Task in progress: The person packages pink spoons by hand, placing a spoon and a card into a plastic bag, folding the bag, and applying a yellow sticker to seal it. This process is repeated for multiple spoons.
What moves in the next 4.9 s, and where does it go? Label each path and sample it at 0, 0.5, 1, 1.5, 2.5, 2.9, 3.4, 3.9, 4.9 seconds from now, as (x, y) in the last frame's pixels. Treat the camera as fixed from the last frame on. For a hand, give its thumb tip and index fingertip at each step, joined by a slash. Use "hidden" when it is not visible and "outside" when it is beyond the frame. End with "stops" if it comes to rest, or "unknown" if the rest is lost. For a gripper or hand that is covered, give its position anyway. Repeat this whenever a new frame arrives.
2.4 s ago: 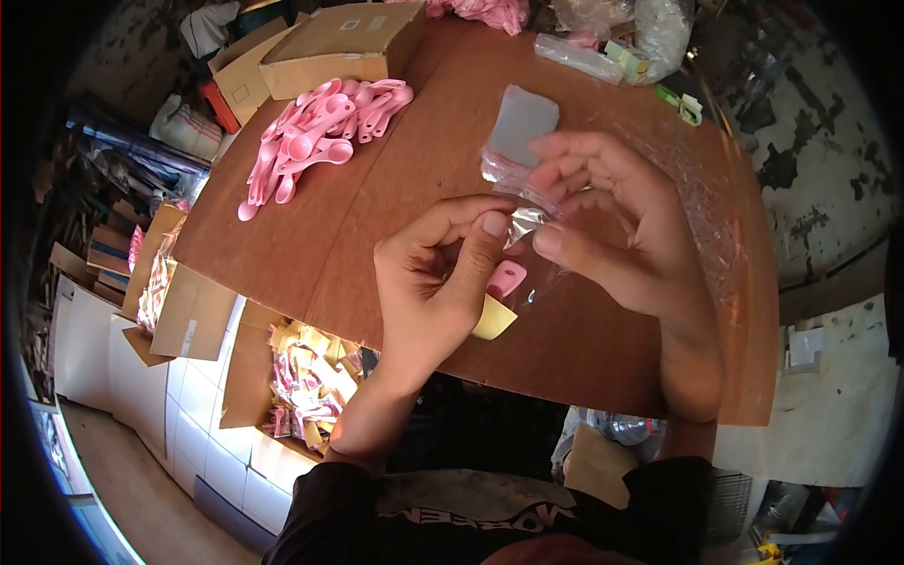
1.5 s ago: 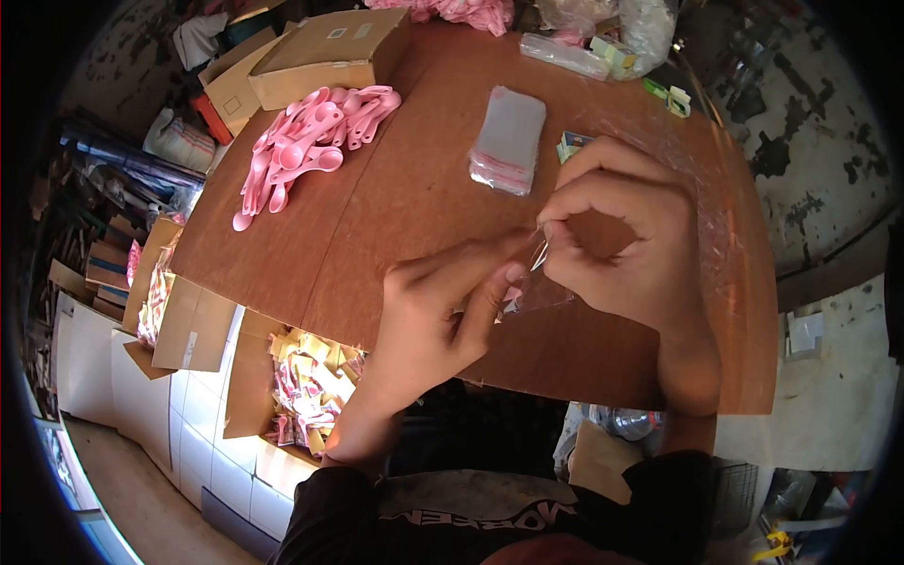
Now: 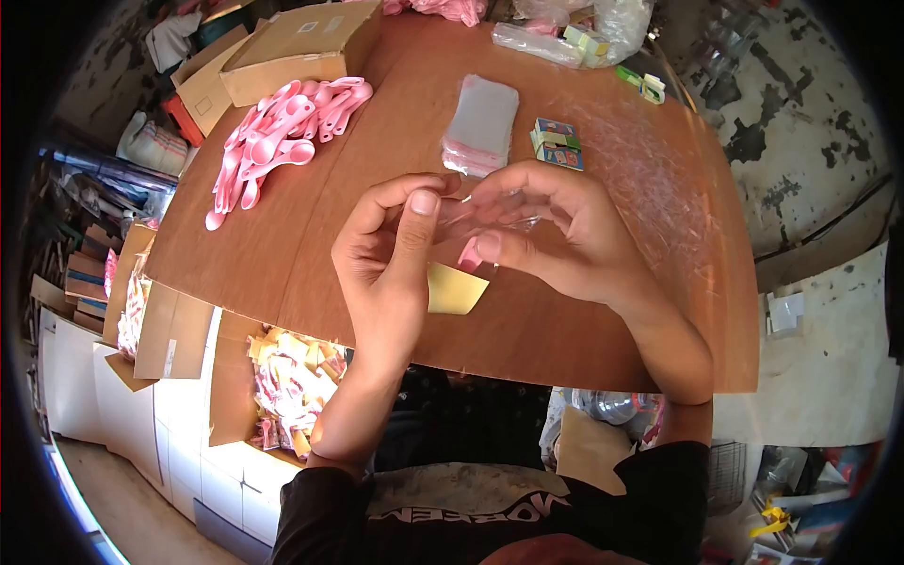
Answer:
clear packet with pink spoon and card: (466, 257) (487, 213) (451, 228) (444, 234) (432, 260) (428, 253) (172, 312) hidden hidden
clear plastic bag: hidden hidden hidden hidden hidden hidden hidden (476, 124) (450, 266)
left hand: (418, 196)/(439, 183) (496, 252)/(455, 161) (475, 247)/(446, 180) (397, 196)/(405, 180) (386, 226)/(395, 210) (406, 231)/(395, 206) (167, 321)/(123, 330) (241, 296)/(222, 278) (441, 234)/(425, 208)
right hand: (480, 253)/(470, 201) (504, 167)/(505, 152) (489, 201)/(475, 176) (478, 188)/(470, 174) (482, 204)/(463, 199) (464, 234)/(455, 200) (493, 172)/(484, 132) (489, 137)/(490, 137) (573, 171)/(572, 153)

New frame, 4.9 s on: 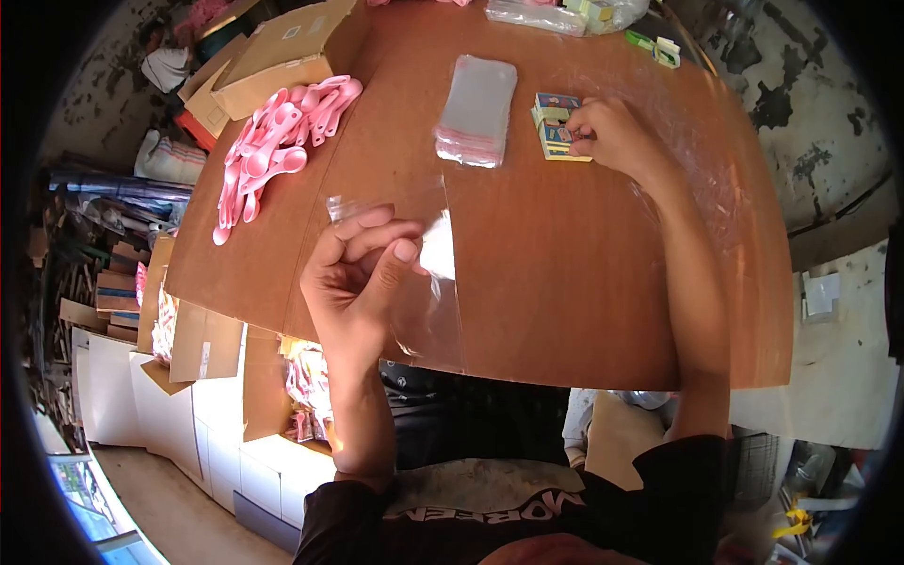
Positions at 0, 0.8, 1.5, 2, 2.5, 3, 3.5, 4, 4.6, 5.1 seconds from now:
clear plastic bag: (421, 275) (429, 248) (430, 256) (435, 284) (486, 263) (477, 216) (438, 235) (432, 247) (335, 290) (255, 310)
blue printed card with yellow back: (559, 124) (467, 153) (432, 281) (432, 300) (466, 286) (468, 242) (436, 271) (427, 286) (297, 247) (237, 277)
left hand: (407, 243)/(390, 215) (413, 242)/(417, 228) (430, 268)/(437, 249) (443, 269)/(437, 226) (473, 302)/(449, 245) (279, 536)/outside (425, 268)/(415, 227) (415, 254)/(413, 218) (288, 261)/(350, 234) (233, 268)/(249, 246)
right hand: (578, 149)/(576, 128) (551, 117)/(540, 105) (464, 241)/(452, 224) (466, 285)/(445, 257) (489, 262)/(468, 248) (505, 229)/(482, 207) (463, 258)/(447, 236) (451, 257)/(439, 240) (375, 312)/(329, 292) (301, 339)/(273, 321)

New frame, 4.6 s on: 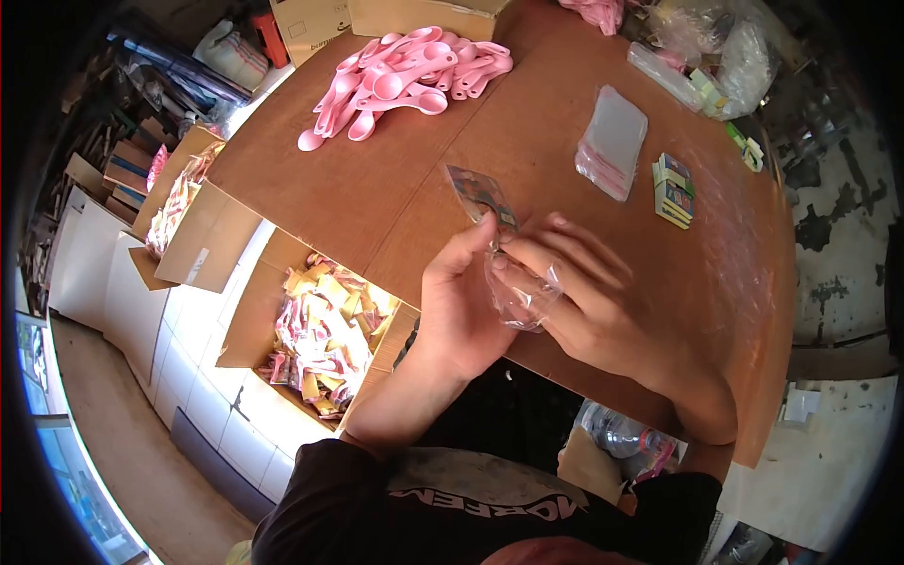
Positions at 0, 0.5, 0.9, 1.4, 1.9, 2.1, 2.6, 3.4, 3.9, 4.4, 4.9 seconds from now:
clear plastic bag: (508, 261) (381, 242) (363, 229) (407, 229) (493, 240) (521, 247) (600, 243) (638, 292) (642, 291) (668, 337) (673, 309)
blue printed card with yellow back: (480, 198) (358, 194) (314, 199) (367, 194) (469, 206) (491, 212) (561, 238) (611, 336) (625, 349) (639, 363) (649, 338)
pink plastic spoon: hidden hidden hidden (525, 134) (603, 263) (575, 269) (599, 227) (637, 306) (633, 307) (650, 357) (661, 324)
left hand: (468, 208)/(533, 212) (356, 181)/(390, 167) (312, 187)/(340, 161) (350, 174)/(377, 167) (438, 174)/(498, 168) (473, 179)/(509, 191) (490, 188)/(563, 190) (644, 247)/(645, 213) (637, 269)/(644, 252) (638, 322)/(651, 311) (650, 276)/(653, 251)
right hand: (542, 298)/(512, 262) (444, 299)/(418, 266) (414, 102)/(408, 95) (532, 143)/(522, 83) (645, 291)/(670, 298) (613, 289)/(629, 295) (660, 247)/(670, 238) (684, 251)/(682, 242) (679, 263)/(689, 259) (710, 313)/(721, 312) (763, 244)/(770, 237)

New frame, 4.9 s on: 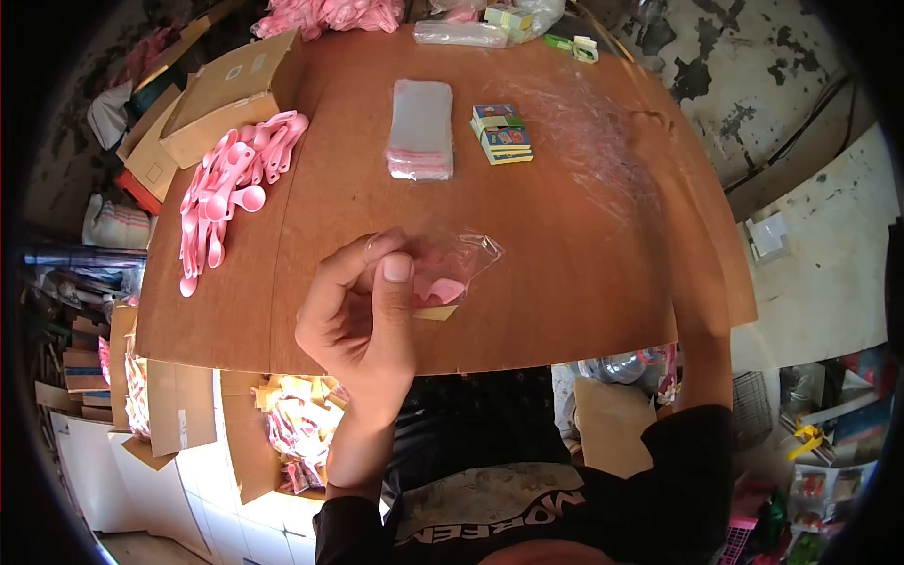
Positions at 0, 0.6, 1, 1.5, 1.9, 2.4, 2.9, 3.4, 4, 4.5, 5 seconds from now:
clear plastic bag: (446, 271) (447, 231) (460, 236) (477, 264) (466, 281) (460, 300) (458, 306) (452, 310) hidden hidden hidden
blue printed card with yellow back: (435, 312) (453, 265) (467, 261) (479, 297) (469, 303) (462, 316) (458, 322) (454, 328) hidden hidden hidden
pink plastic spoon: (441, 292) (453, 244) (482, 234) (488, 256) (477, 258) (470, 269) (468, 276) (464, 277) hidden hidden hidden
clear plastic bag: hidden hidden hidden hidden hidden hidden hidden hidden (414, 132) (405, 134) (431, 299)
left hand: (391, 261)/(391, 235) (424, 226)/(387, 178) (486, 263)/(453, 191) (461, 264)/(443, 221) (428, 252)/(429, 238) (420, 277)/(428, 262) (421, 281)/(427, 268) (431, 316)/(421, 263) (331, 413)/(314, 387) (373, 373)/(375, 337) (410, 310)/(401, 301)
right hand: (623, 121)/(627, 111) (456, 223)/(460, 202) (489, 209)/(482, 194) (504, 239)/(489, 230) (496, 241)/(480, 229) (496, 260)/(484, 260) (491, 283)/(479, 264) (485, 299)/(474, 266) (434, 143)/(431, 138) (424, 165)/(426, 162) (502, 154)/(498, 146)

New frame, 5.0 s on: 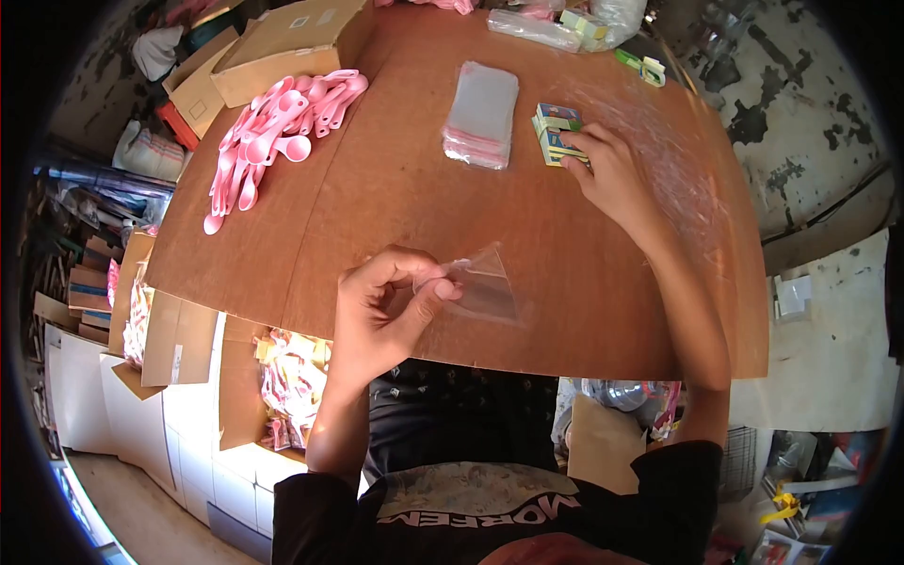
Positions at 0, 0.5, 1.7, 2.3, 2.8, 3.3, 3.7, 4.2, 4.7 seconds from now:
clear plastic bag: (473, 287) (448, 239) (504, 274) (454, 190) (248, 290) (257, 285) (259, 289) (288, 282) (314, 264)
blue printed card with yellow back: (561, 131) (574, 145) (491, 298) (417, 184) (211, 286) (221, 283) (224, 288) (248, 276) (272, 263)
pink plastic spoon: (280, 145) (280, 145) (280, 145) (280, 145) (280, 145) (279, 132) (350, 171) (425, 221) (455, 269)
left hand: (447, 294)/(440, 282) (427, 231)/(400, 188) (494, 267)/(493, 211) (434, 318)/(418, 247) (200, 269)/(214, 238) (212, 266)/(223, 239) (213, 269)/(230, 238) (227, 260)/(251, 232) (256, 242)/(265, 214)
right hand: (564, 156)/(562, 148) (612, 150)/(616, 141) (526, 286)/(515, 264) (505, 196)/(491, 176) (344, 260)/(316, 247) (280, 149)/(279, 141) (367, 173)/(370, 170) (452, 214)/(433, 198) (486, 286)/(484, 280)

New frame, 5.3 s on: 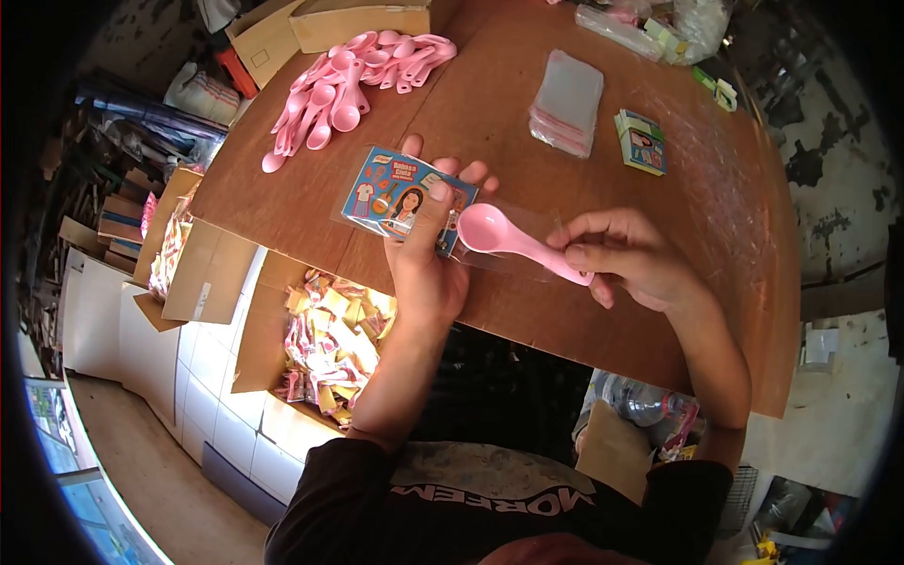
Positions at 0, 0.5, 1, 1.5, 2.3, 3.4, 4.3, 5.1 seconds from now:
clear plastic bag: (449, 219) (510, 223) (669, 193) (580, 245) (629, 283) (619, 229) (615, 229) (601, 246)
blue printed card with yellow back: (408, 199) (458, 212) (645, 201) (563, 293) hidden (599, 268) (589, 271) (586, 279)
pink plastic spoon: (520, 243) (499, 222) (653, 182) (573, 251) (615, 301) (616, 242) stops
left hand: (437, 185)/(416, 143) (497, 197)/(476, 172) (595, 303)/(614, 304) (574, 200)/(580, 186) (609, 257)/(632, 227) (618, 215)/(608, 187) (590, 258)/(588, 208) (572, 216)/(574, 206)
right hand: (568, 257)/(549, 249) (572, 248)/(566, 180) (740, 133)/(729, 128) (607, 201)/(604, 198) (664, 224)/(668, 217) (614, 248)/(624, 210) (634, 241)/(621, 224) (636, 233)/(625, 216)

